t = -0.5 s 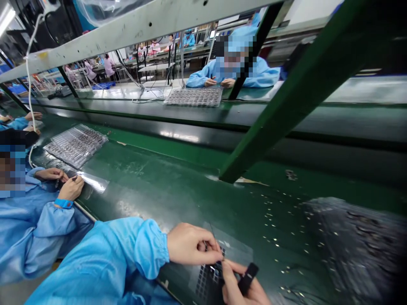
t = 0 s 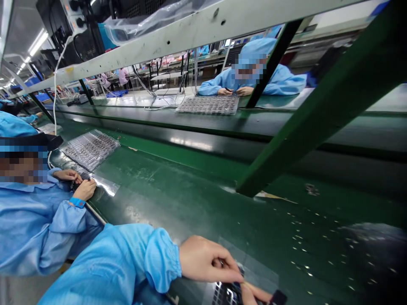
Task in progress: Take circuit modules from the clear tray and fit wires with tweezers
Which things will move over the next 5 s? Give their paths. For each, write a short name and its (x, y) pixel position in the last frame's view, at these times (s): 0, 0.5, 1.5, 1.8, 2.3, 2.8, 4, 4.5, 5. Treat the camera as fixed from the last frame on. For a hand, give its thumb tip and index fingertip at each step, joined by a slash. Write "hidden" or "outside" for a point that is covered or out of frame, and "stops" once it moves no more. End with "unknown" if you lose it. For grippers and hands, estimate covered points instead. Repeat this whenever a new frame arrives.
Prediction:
small black circuit module with wire: (228, 269) (227, 266) (227, 275) (229, 280) outside outside outside stops
left hand: (243, 283)/(239, 276) (232, 262)/(228, 263) (234, 268)/(223, 265) (238, 271)/(224, 267) outside outside outside/(229, 304) outside outside

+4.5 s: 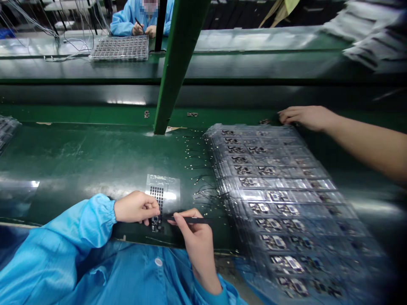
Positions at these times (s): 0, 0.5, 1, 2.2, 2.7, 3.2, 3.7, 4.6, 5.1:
small black circuit module with wire: (156, 224) (156, 224) (156, 223) (160, 219) (156, 206) (153, 193) (269, 170) (254, 178) (254, 183)
left hand: (161, 214)/(155, 217) (160, 214)/(155, 218) (160, 216)/(156, 218) (160, 214)/(163, 210) unknown

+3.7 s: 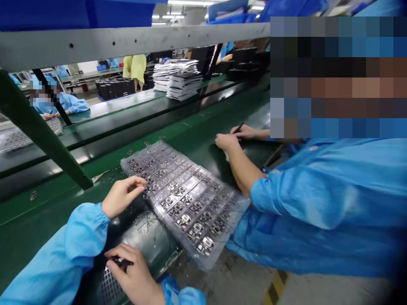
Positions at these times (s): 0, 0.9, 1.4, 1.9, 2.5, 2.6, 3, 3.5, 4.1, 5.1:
black tweezers: (121, 262) (123, 260) (123, 261) (122, 262) (125, 261) (124, 261) (124, 264) (136, 256) (122, 252) (121, 253)
small black circuit module with wire: (146, 186) (157, 189) (159, 192) (162, 199) stops
small black circuit module with wire: (159, 192) (159, 192) (159, 192) (159, 192) (159, 192) (159, 192) (161, 180) (101, 231) (109, 264) (107, 267)
left hand: (143, 188)/(145, 186) (153, 190)/(159, 185) (152, 190)/(157, 186) (155, 186)/(158, 187) (157, 185)/(159, 187) (159, 187)/(160, 187) (160, 186)/(158, 184) (96, 226)/(98, 224) (105, 259)/(107, 256) (101, 259)/(102, 260)

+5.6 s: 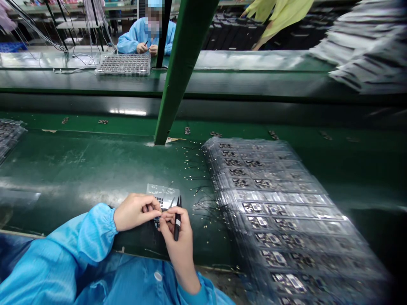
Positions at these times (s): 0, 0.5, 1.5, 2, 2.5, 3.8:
black tweezers: (177, 218) (178, 217) (178, 218) (179, 218) (182, 218) (191, 244)
small black circuit module with wire: (158, 220) (158, 221) (158, 221) (158, 219) (160, 219) (158, 243)
left hand: (159, 212)/(159, 213) (159, 210)/(158, 212) (162, 212)/(160, 215) (158, 210)/(157, 212) (160, 211)/(157, 212) (161, 233)/(154, 236)
right hand: (161, 217)/(167, 215) (162, 217)/(167, 211) (163, 216)/(167, 215) (164, 215)/(169, 214) (165, 213)/(171, 213) (178, 236)/(181, 241)

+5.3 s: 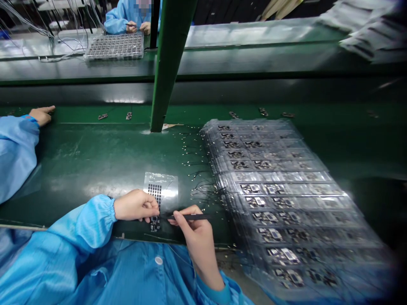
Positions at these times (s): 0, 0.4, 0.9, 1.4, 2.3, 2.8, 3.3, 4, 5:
black tweezers: (186, 217) (185, 216) (185, 216) (185, 217) (176, 208) (175, 207) (178, 206) (194, 214) (186, 213)
small black circuit module with wire: (155, 224) (155, 224) (155, 224) (155, 223) (155, 219) (155, 217) (158, 212) (271, 168) (258, 172)
left hand: (159, 213)/(155, 217) (160, 214)/(156, 216) (159, 214)/(156, 217) (157, 216)/(154, 217) (156, 210)/(157, 211) (155, 209)/(158, 207) (156, 202)/(155, 201) (280, 166)/(274, 168) (244, 137)/(242, 139)
right hand: (174, 211)/(177, 218) (173, 210)/(176, 217) (172, 210)/(177, 217) (172, 211)/(176, 218) (160, 211)/(163, 202) (161, 209)/(163, 199) (166, 204)/(166, 194) (191, 210)/(179, 200) (179, 208)/(171, 200)

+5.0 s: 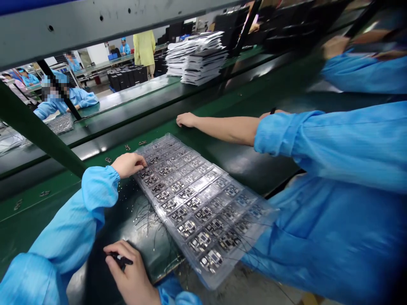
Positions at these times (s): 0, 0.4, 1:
left hand: (142, 167)/(145, 167) (142, 164)/(146, 162) (128, 159)/(133, 158)

